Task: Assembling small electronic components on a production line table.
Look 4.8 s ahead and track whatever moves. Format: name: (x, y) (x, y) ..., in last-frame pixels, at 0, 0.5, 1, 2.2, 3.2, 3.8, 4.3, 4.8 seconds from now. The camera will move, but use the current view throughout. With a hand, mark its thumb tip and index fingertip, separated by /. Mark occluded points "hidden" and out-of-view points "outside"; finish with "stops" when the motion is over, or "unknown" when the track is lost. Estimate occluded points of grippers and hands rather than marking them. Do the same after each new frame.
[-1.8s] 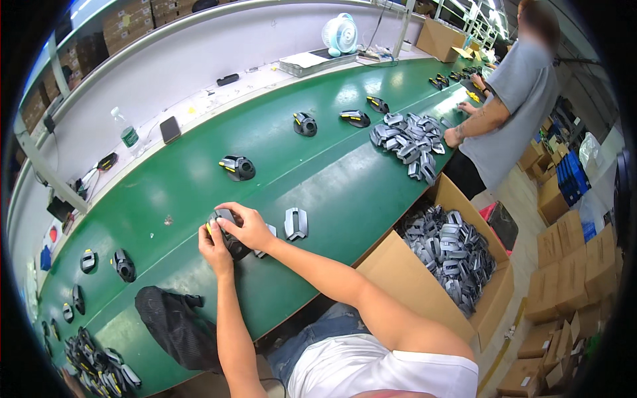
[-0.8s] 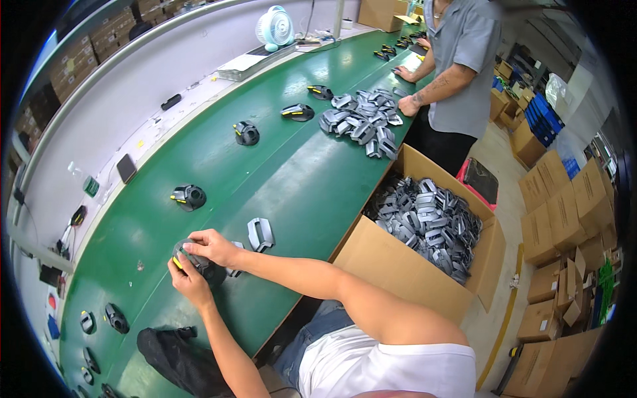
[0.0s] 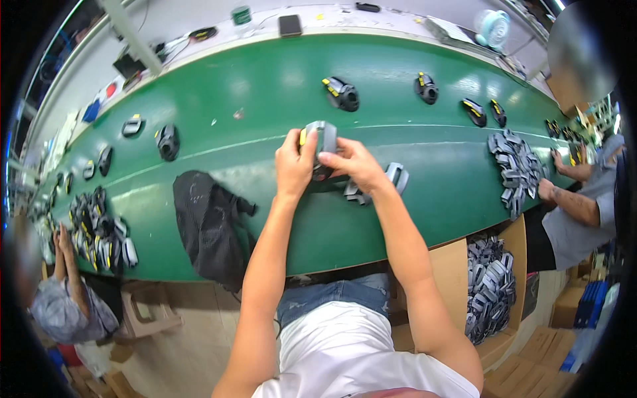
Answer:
black and yellow mouse body with gray cover: (318, 145) (312, 143) (319, 144) (320, 145) (332, 147) (311, 146) (328, 124) (280, 124)
left hand: (315, 132)/(311, 137) (279, 122)/(308, 121) (310, 129)/(323, 131) (305, 129)/(318, 141) (316, 134)/(327, 141) (285, 135)/(305, 130) (308, 133)/(313, 137) (276, 136)/(287, 137)
right hand: (325, 157)/(320, 146) (332, 161)/(325, 146) (344, 159)/(323, 151) (345, 135)/(335, 136) (338, 147)/(339, 142) (317, 150)/(327, 144) (328, 136)/(344, 121) (317, 149)/(323, 131)

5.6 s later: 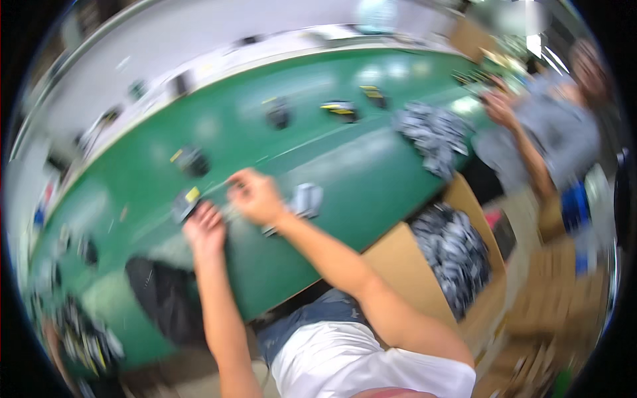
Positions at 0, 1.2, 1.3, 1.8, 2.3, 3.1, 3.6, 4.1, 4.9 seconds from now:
black and yellow mouse body with gray cover: (187, 205) (130, 206) stops
gray plastic mouse cover: (273, 225) (273, 225) (273, 225) hidden hidden (250, 187) hidden hidden (256, 200)
left hand: (192, 199)/(198, 205) (189, 187)/(189, 181) (196, 183)/(184, 179) (322, 217)/(301, 185) (270, 184)/(259, 174) (242, 183)/(251, 184) (228, 188)/(237, 178) (225, 195)/(233, 187) (239, 184)/(250, 200)
right hand: (238, 190)/(238, 179) (254, 180)/(252, 169) (252, 179)/(250, 168) (295, 160)/(297, 154) (292, 172)/(293, 164) (261, 178)/(253, 172) (235, 184)/(241, 193) (231, 191)/(238, 198) (257, 172)/(260, 191)

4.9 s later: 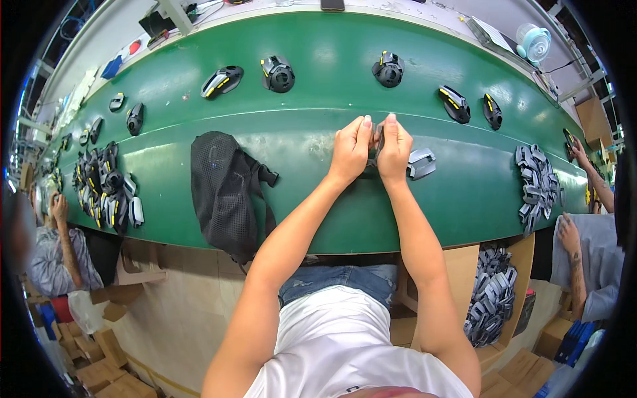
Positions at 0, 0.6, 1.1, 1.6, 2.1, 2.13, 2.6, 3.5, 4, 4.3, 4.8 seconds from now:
gray plastic mouse cover: (375, 142) (375, 144) (383, 144) (380, 146) (384, 143) (384, 142) (388, 143) (387, 143) (391, 135) (376, 139) (398, 127)
left hand: (370, 119)/(370, 140) (374, 124)/(371, 140) (378, 124)/(375, 140) (376, 124)/(373, 141) (381, 128)/(378, 141) (381, 128)/(378, 140) (382, 127)/(380, 140) (382, 127)/(380, 142) (394, 137)/(386, 147) (370, 120)/(368, 132) (383, 116)/(380, 119)
right hand: (392, 117)/(382, 136) (389, 122)/(381, 138) (396, 122)/(386, 139) (392, 127)/(386, 142) (397, 124)/(387, 141) (396, 125)/(386, 141) (402, 125)/(389, 139) (403, 127)/(389, 142) (402, 124)/(392, 142) (379, 124)/(377, 129) (388, 125)/(391, 119)

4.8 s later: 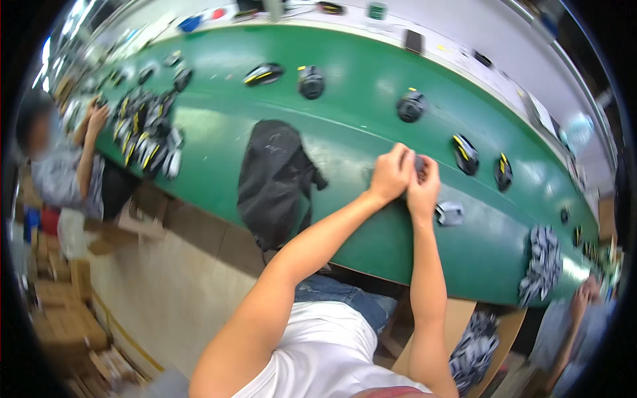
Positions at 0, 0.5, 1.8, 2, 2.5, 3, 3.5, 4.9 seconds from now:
gray plastic mouse cover: (418, 166) (382, 146) (383, 147) (376, 143) stops
left hand: (407, 155)/(404, 157) (383, 143)/(379, 135) (374, 142)/(374, 137) (367, 138)/(367, 133) (373, 140)/(371, 136) (371, 143)/(371, 140) (378, 145)/(374, 147) (372, 147)/(368, 136)
right hand: (409, 163)/(414, 159) (391, 150)/(399, 141) (395, 146)/(393, 146) (387, 145)/(385, 151) (382, 146)/(382, 155) (388, 148)/(388, 151) (391, 150)/(392, 149) (391, 150)/(395, 149)

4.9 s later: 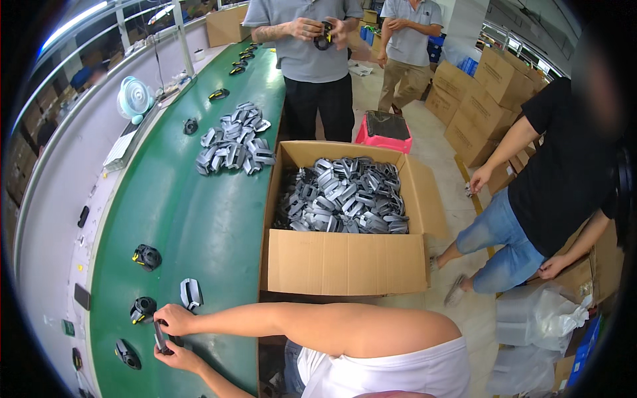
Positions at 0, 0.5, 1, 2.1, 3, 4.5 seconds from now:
gray plastic mouse cover: (161, 336) (161, 337) (163, 339) (170, 333) (172, 331) (168, 302)
left hand: (165, 341)/(158, 342) (165, 342)/(157, 343) (166, 343)/(160, 345) (166, 340)/(165, 336) (168, 341)/(170, 336) (169, 319)/(169, 319)
right hand: (163, 326)/(162, 322) (166, 327)/(161, 323) (166, 326)/(161, 324) (166, 324)/(161, 325) (167, 320)/(162, 317) (171, 299)/(163, 298)

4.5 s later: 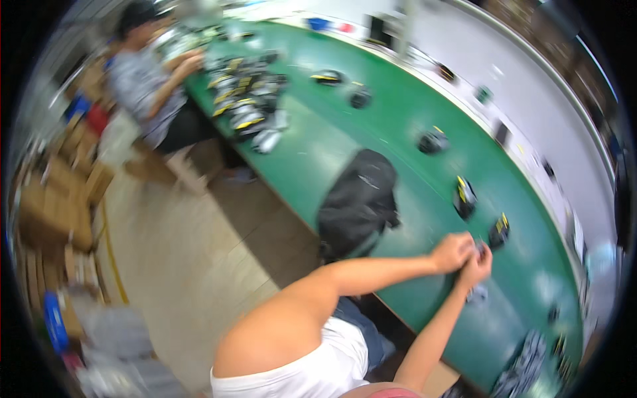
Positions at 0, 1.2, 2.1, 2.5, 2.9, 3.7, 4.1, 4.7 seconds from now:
gray plastic mouse cover: (479, 250) (480, 244) (465, 246) (461, 235) (462, 230) stops
left hand: (472, 246)/(469, 243) (477, 241)/(474, 238) (464, 245)/(462, 243) (458, 230)/(455, 233) (458, 223)/(456, 226) stops
right hand: (475, 249)/(480, 241) (481, 243)/(483, 238) (467, 249)/(471, 244) (466, 238)/(470, 235) (466, 234)/(469, 232) stops

